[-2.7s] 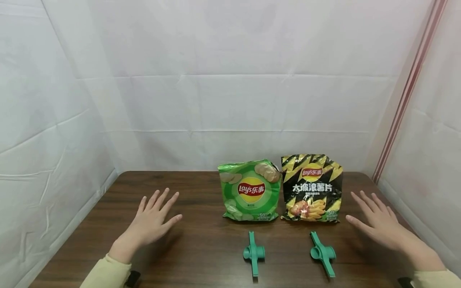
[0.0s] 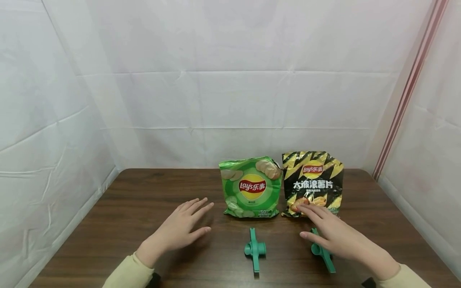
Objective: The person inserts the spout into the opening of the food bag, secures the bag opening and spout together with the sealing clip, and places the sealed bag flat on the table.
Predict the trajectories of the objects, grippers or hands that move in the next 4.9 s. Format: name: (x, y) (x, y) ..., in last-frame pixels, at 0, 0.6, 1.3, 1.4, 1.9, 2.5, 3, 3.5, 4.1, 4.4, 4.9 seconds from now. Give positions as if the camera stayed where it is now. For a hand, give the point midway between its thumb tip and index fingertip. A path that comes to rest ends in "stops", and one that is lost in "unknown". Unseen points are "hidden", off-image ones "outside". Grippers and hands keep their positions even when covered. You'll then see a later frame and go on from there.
left hand: (208, 212) (214, 214) (221, 218) (222, 219) (226, 220) stops
right hand: (290, 215) (281, 221) (271, 229) (270, 231) (263, 237) (257, 240) (254, 241) (255, 243) stops

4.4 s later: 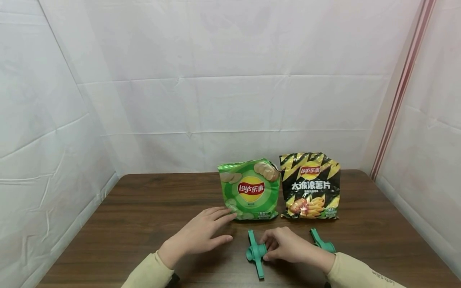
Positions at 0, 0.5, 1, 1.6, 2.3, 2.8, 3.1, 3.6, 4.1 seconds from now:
teal hinged sealing clip: (256, 254) (257, 254) (258, 250) (257, 246) (257, 243) (257, 243) (256, 243) (254, 243) (253, 235)
teal capped spout: (262, 250) (263, 250) (264, 245) (262, 241) (261, 238) (261, 236) (260, 236) (259, 234) (257, 226)
left hand: (231, 221) (232, 220) (233, 219) (237, 217) (241, 220) (241, 221) (240, 223) (236, 223) (233, 220)
right hand: (255, 247) (257, 247) (258, 242) (257, 238) (255, 234) (256, 233) (254, 232) (253, 229) (252, 218)

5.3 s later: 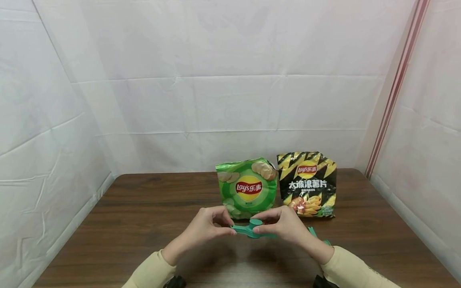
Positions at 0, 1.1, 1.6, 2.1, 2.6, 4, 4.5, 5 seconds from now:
teal hinged sealing clip: (251, 233) (251, 234) (250, 235) (248, 239) (248, 242) (251, 244) stops
left hand: (230, 225) (229, 222) (228, 223) (224, 228) (224, 232) (225, 241) (226, 243) (226, 245)

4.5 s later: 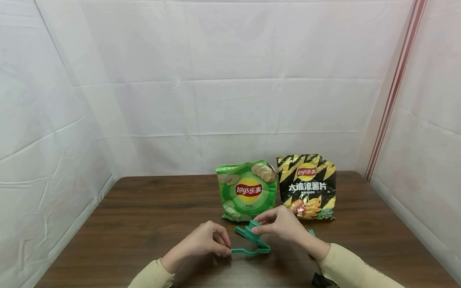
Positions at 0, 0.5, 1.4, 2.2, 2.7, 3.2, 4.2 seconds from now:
teal capped spout: (254, 227) (255, 227) (255, 226) (259, 223) (260, 221) (261, 220) (264, 216)
left hand: (226, 245) (226, 247) (220, 230) (213, 193) (214, 174) (219, 170) (219, 172)
right hand: (248, 222) (250, 222) (251, 217) (255, 214) (256, 213) (258, 211) (261, 208)

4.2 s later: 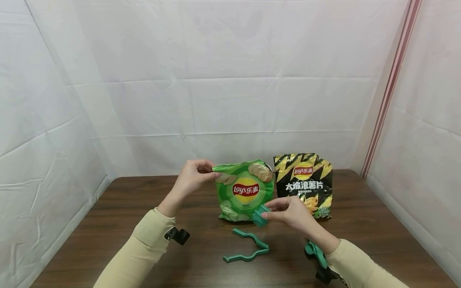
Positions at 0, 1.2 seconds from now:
teal capped spout: (261, 216) (273, 190)
right hand: (258, 208) (271, 183)

